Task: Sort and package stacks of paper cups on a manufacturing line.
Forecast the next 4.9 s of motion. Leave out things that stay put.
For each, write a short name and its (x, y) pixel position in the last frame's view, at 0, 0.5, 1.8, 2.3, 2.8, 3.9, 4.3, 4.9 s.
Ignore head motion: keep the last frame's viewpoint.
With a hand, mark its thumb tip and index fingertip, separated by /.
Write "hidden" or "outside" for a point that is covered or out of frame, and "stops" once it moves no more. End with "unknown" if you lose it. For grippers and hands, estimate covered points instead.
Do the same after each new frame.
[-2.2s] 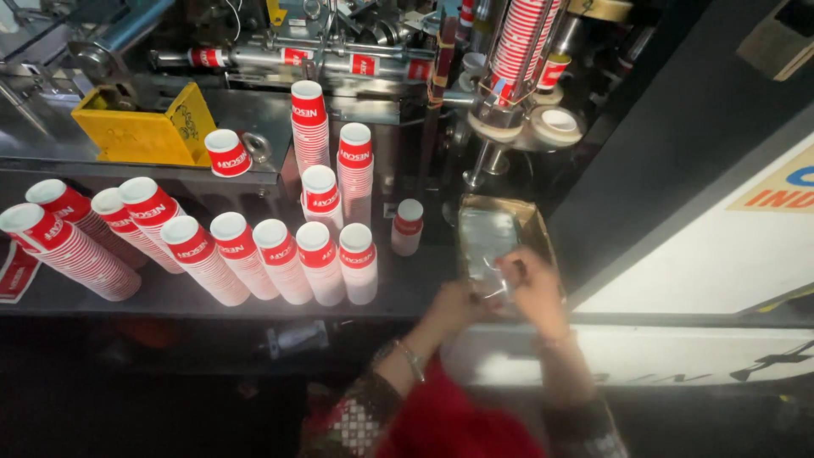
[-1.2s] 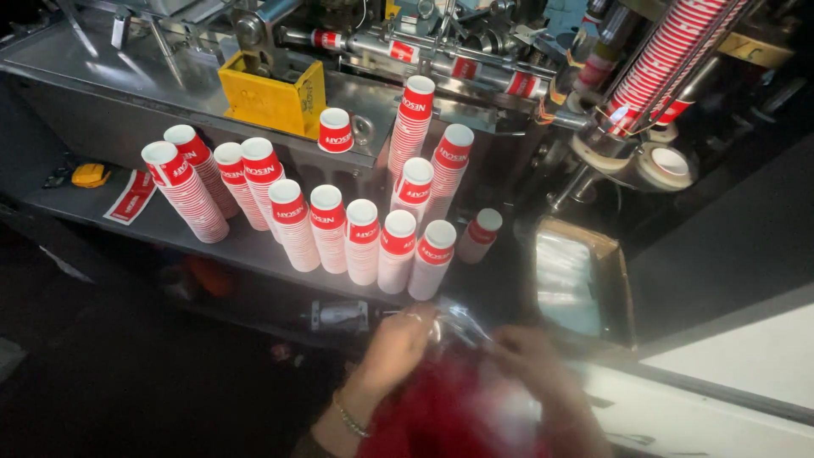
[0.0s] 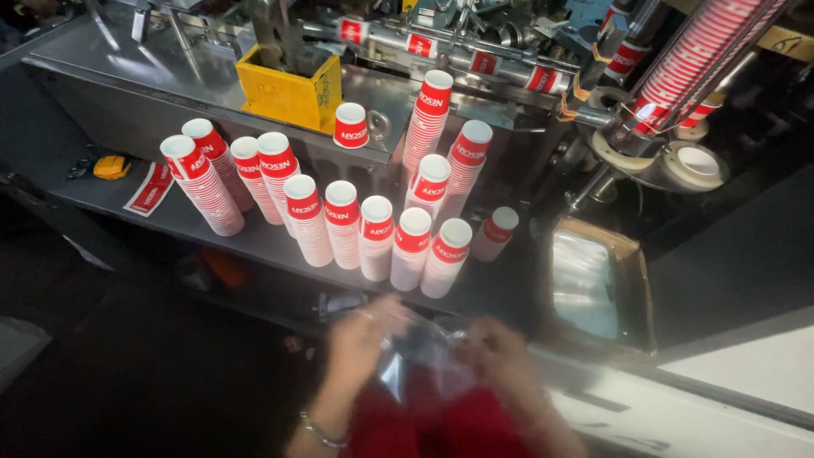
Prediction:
clear plastic sleeve: (426, 356) (454, 397) (440, 383) (426, 284) (433, 363) (185, 339) hidden hidden
stack of red paper cups: (445, 258) (445, 258) (445, 258) (451, 252) (435, 363) (187, 339) hidden hidden
stack of red paper cups: (427, 188) (427, 188) (427, 188) (427, 188) (427, 188) (427, 188) (440, 189) (455, 256)
left hand: (386, 317)/(395, 307) (450, 351)/(449, 342) (466, 371)/(461, 371) (434, 250)/(439, 243) (423, 318)/(422, 317) (233, 360)/(207, 336) (35, 425)/(22, 423) (422, 289)/(411, 298)
right hand: (464, 342)/(467, 346) (465, 369)/(467, 368) (462, 342)/(460, 343) (473, 214)/(473, 214) (447, 299)/(449, 298) (475, 219)/(465, 214) (432, 199)/(435, 172) (455, 262)/(474, 226)

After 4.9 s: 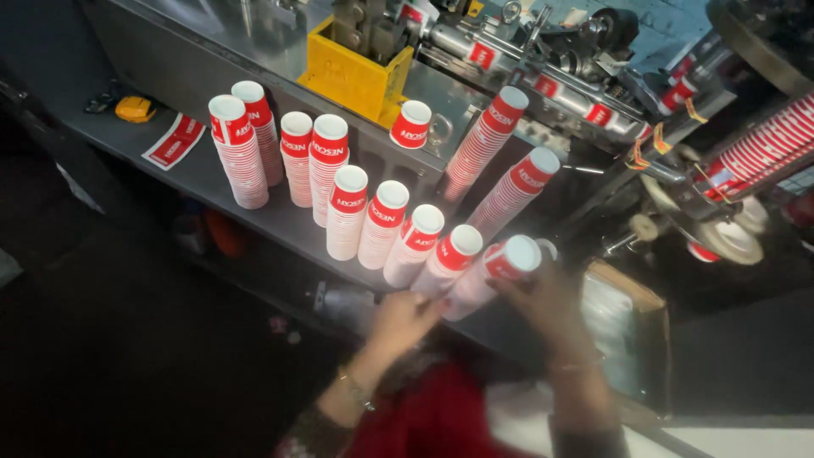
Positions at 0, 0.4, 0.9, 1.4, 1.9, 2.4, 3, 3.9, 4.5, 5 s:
stack of red paper cups: (490, 277) (494, 275) (475, 283) (480, 287) (480, 287) (480, 287) (480, 287) (434, 370) (499, 401) hidden
clear plastic sleeve: hidden hidden hidden hidden (469, 371) (490, 386) (491, 405) (432, 367) (496, 386) hidden
left hand: (444, 303)/(426, 308) (474, 298)/(458, 304) (472, 312)/(459, 320) (461, 344)/(454, 352) (452, 337)/(455, 336) (471, 353)/(478, 342) (490, 394)/(480, 396) (431, 319)/(431, 317) (492, 381)/(492, 355) unknown
right hand: (488, 283)/(514, 250) (491, 285)/(515, 251) (543, 258)/(565, 236) (531, 297)/(537, 281) (488, 366)/(486, 372) (488, 361)/(478, 351) (479, 367)/(481, 362) (474, 305)/(472, 300) (526, 331)/(524, 317) (558, 225)/(543, 221)

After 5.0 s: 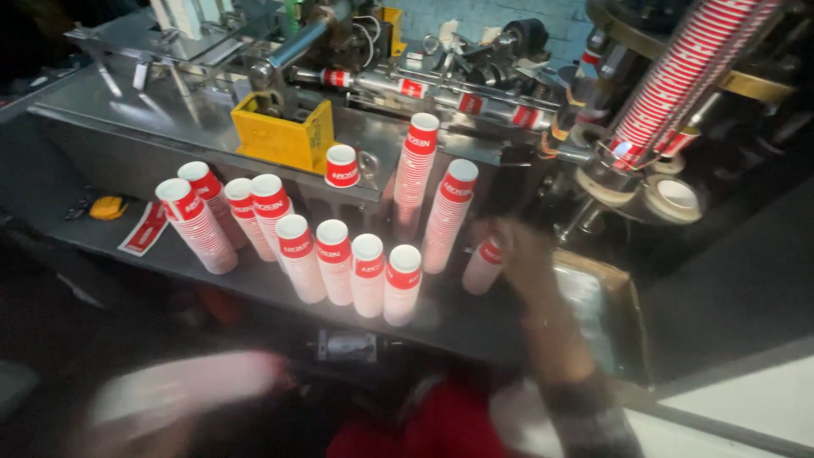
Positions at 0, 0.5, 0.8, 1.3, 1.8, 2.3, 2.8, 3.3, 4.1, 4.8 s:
stack of red paper cups: (448, 214) (444, 242) (439, 289) (450, 288) (438, 285) (432, 268) stops
stack of red paper cups: (483, 267) (483, 267) (483, 267) (483, 267) (483, 267) (475, 290) (447, 301) (444, 298) (443, 302) (437, 303)
short stack of red paper cups: hidden hidden hidden hidden hidden hidden hidden hidden (490, 255) (465, 296)
right hand: (487, 235)/(476, 234) (439, 231)/(451, 205) (446, 290)/(454, 255) (452, 303)/(456, 267) (494, 249)/(509, 215) (480, 292)/(492, 263) (453, 307)/(469, 270) (448, 297)/(468, 275) (479, 263)/(508, 248) (428, 337)/(440, 298)

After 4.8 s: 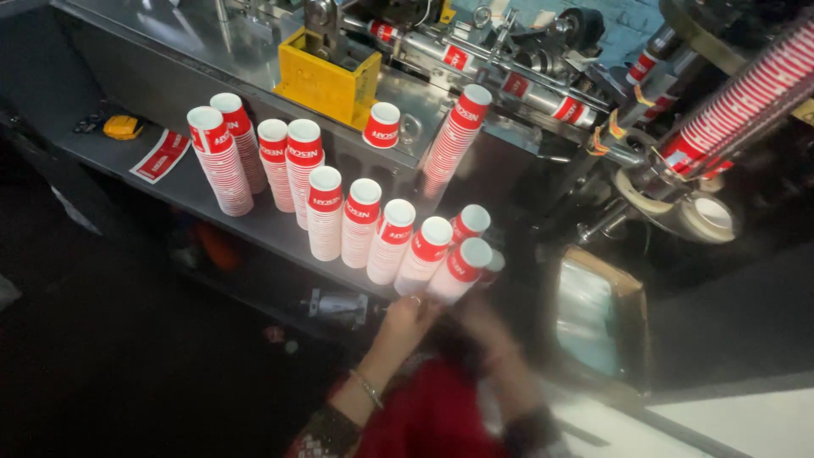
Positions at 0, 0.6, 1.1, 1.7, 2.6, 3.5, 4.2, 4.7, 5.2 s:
stack of red paper cups: (458, 272) (418, 407) (436, 412) (434, 418) (435, 410) (447, 380) (481, 352) (486, 350) (492, 350)
left hand: (434, 303)/(430, 296) (415, 392)/(430, 379) (431, 414)/(445, 400) (435, 436)/(445, 407) (433, 443)/(440, 414) (428, 423)/(421, 380) (443, 390)/(429, 338) stops
right hand: (440, 305)/(457, 270) outside/(422, 438) (468, 409)/(461, 375) (459, 407)/(449, 375) (456, 415)/(449, 378) (478, 416)/(467, 402) (499, 415)/(485, 376) (492, 417)/(489, 371) (500, 397)/(490, 370)

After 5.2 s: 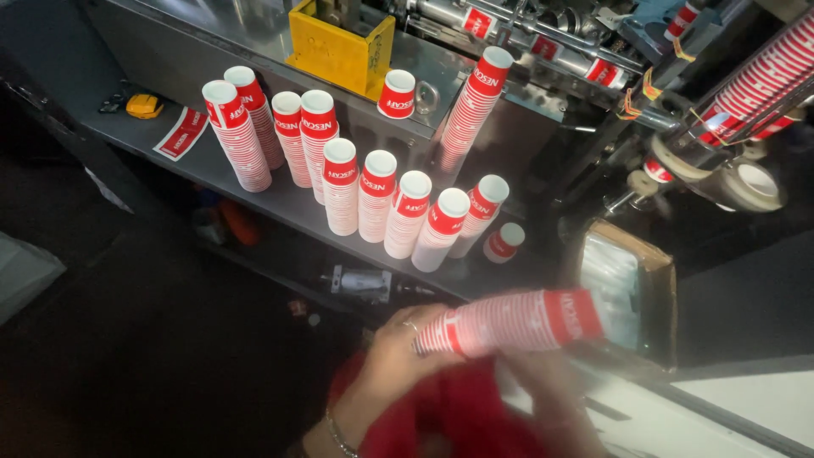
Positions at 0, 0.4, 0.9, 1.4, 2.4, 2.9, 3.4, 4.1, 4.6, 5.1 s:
stack of red paper cups: (506, 324) (517, 325) (526, 329) (546, 329) (553, 317) (478, 266) (453, 237) (440, 234) stops
stack of red paper cups: (237, 136) (237, 136) (237, 136) (237, 136) (237, 136) (237, 136) (237, 136) (237, 136) (225, 131) (247, 164)
stack of red paper cups: (440, 229) (440, 229) (440, 229) (440, 229) (440, 229) (440, 229) (442, 202) (443, 180) stops
left hand: (458, 360)/(443, 309) (451, 363)/(444, 313) (462, 364)/(449, 310) (456, 355)/(454, 306) (469, 348)/(462, 296) (438, 288)/(436, 281) (419, 264)/(420, 258) (316, 238)/(317, 240) (254, 174)/(232, 171) (274, 208)/(245, 202)
right hand: (513, 372)/(503, 345) (502, 337)/(507, 317) (498, 372)/(505, 340) (516, 394)/(512, 371) (524, 371)/(529, 353) (460, 286)/(482, 256) (425, 253)/(448, 234) (457, 230)/(468, 204) (439, 221)/(444, 208) (473, 236)/(478, 221)

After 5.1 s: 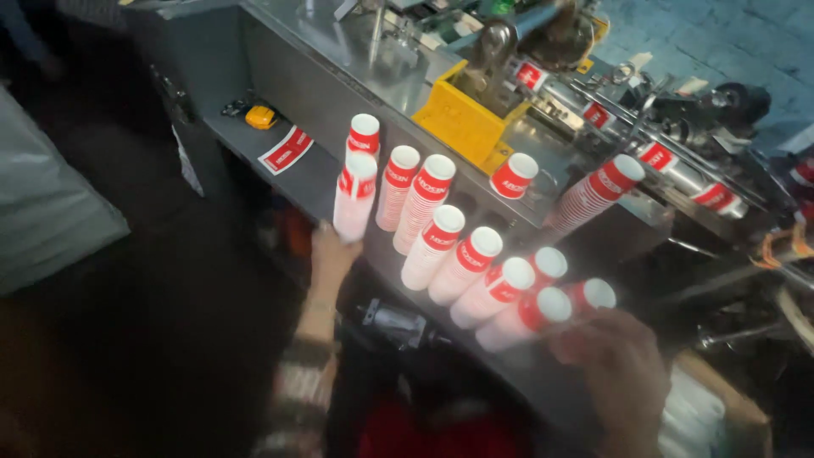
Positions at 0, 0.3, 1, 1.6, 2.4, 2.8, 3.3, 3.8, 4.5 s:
short stack of red paper cups: (584, 343) (584, 343) hidden hidden (615, 351) (587, 348) stops
stack of red paper cups: (354, 197) (445, 324) (560, 354) (566, 356) (562, 348) stops
clear plastic sleeve: hidden hidden hidden hidden hidden (703, 420) (688, 454) outside outside
left hand: (362, 243)/(338, 230) (436, 349)/(421, 318) (502, 375)/(498, 374) (551, 370)/(538, 369) (546, 400)/(535, 408) (499, 405)/(491, 407) (530, 430)/(521, 436) outside/(622, 447) (530, 387)/(526, 391)
right hand: (575, 343)/(585, 329) (546, 393)/(553, 364) (529, 373)/(545, 354) (583, 365)/(605, 340) (618, 348)/(641, 345) (673, 419)/(671, 414) (698, 450)/(701, 432) outside outside

